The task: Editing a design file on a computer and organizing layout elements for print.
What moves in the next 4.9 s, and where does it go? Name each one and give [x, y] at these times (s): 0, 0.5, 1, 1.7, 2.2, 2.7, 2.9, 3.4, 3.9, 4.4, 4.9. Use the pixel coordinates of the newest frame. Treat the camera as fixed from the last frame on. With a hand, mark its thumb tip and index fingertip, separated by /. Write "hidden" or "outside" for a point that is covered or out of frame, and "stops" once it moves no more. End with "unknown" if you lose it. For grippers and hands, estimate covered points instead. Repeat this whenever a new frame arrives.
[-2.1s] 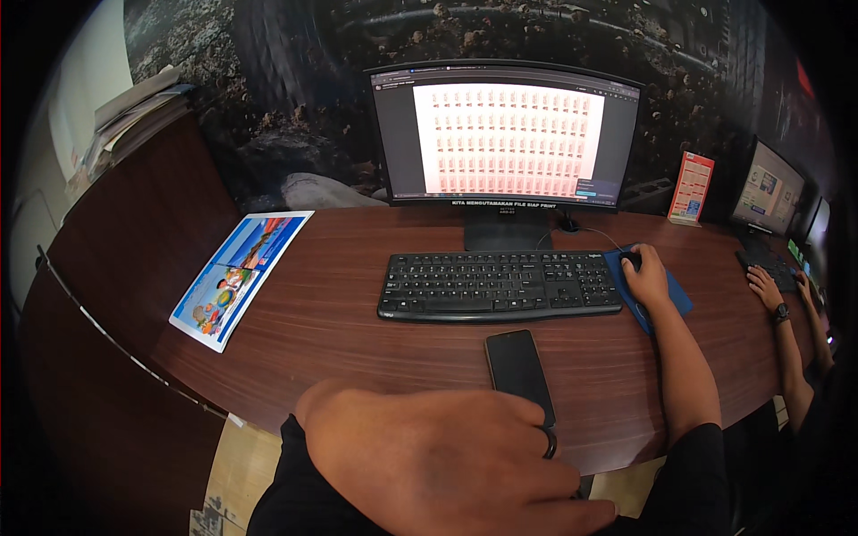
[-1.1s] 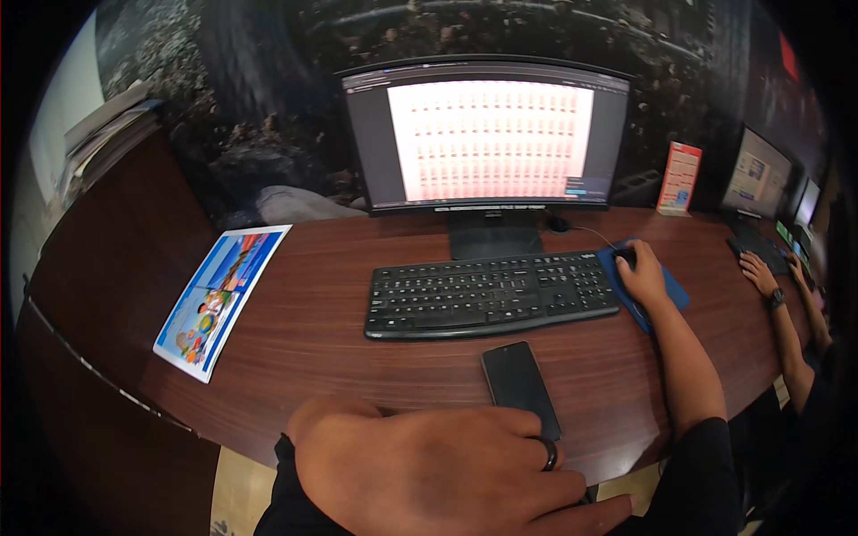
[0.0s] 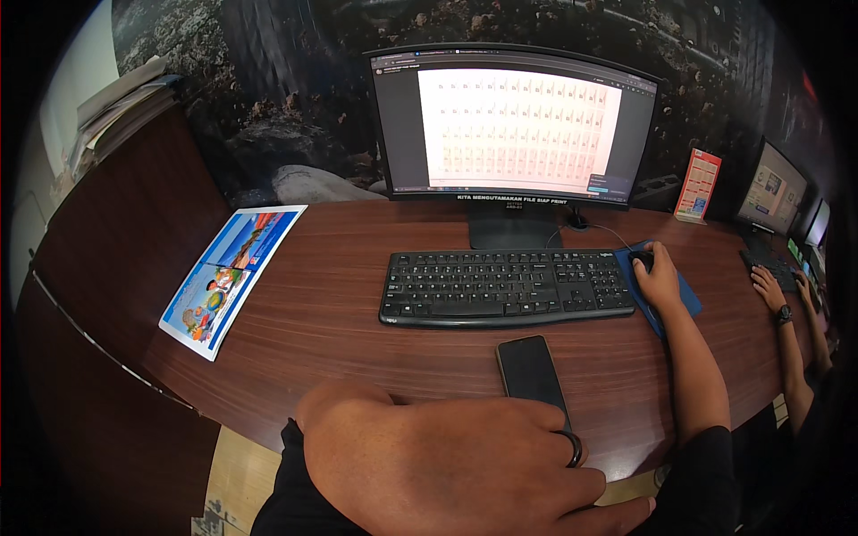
left hand: [517, 525]/[554, 487] [543, 521]/[622, 494] [547, 512]/[626, 484] [560, 508]/[642, 497] [570, 523]/[644, 491] [574, 532]/[585, 495] [569, 522]/[648, 486] [575, 533]/[650, 501] [540, 513]/[633, 498] [547, 513]/[639, 487] [557, 505]/[632, 498]

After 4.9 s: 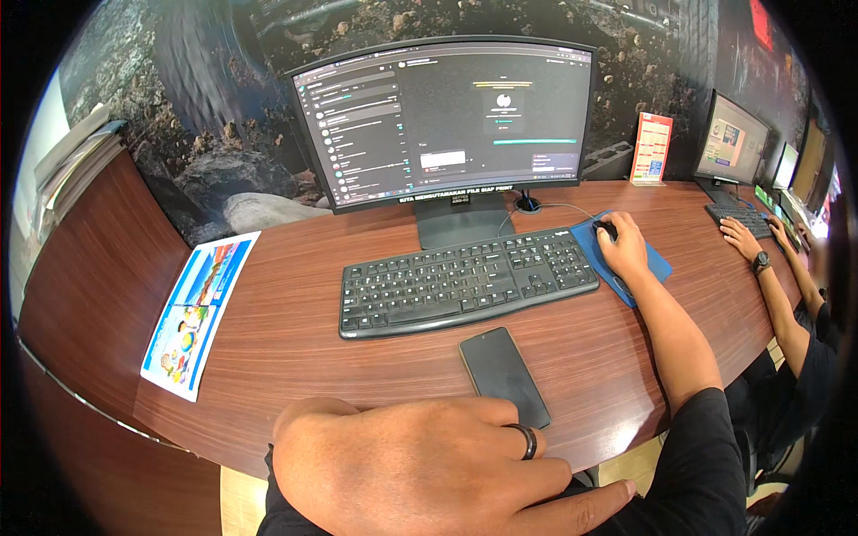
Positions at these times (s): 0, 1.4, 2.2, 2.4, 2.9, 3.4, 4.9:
left hand: [528, 506]/[608, 493] [539, 500]/[599, 463] [535, 501]/[613, 492] [540, 504]/[596, 465] [538, 506]/[604, 474] [541, 498]/[624, 485] [541, 490]/[619, 466]

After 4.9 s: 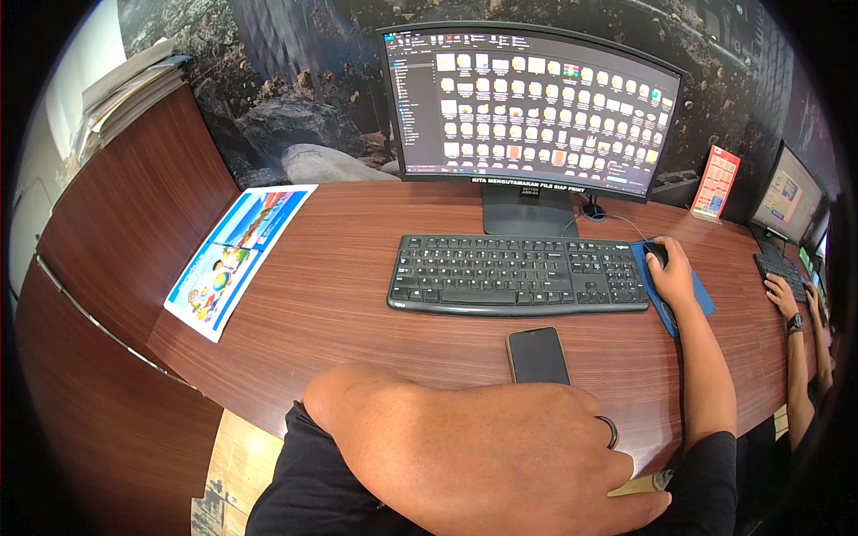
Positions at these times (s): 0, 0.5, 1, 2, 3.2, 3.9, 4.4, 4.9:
left hand: [576, 498]/[650, 486] [578, 504]/[661, 502] [573, 512]/[637, 488] [576, 507]/[643, 491] [576, 502]/[656, 501] [576, 510]/[623, 478] [552, 528]/[634, 520] outside/[602, 524]

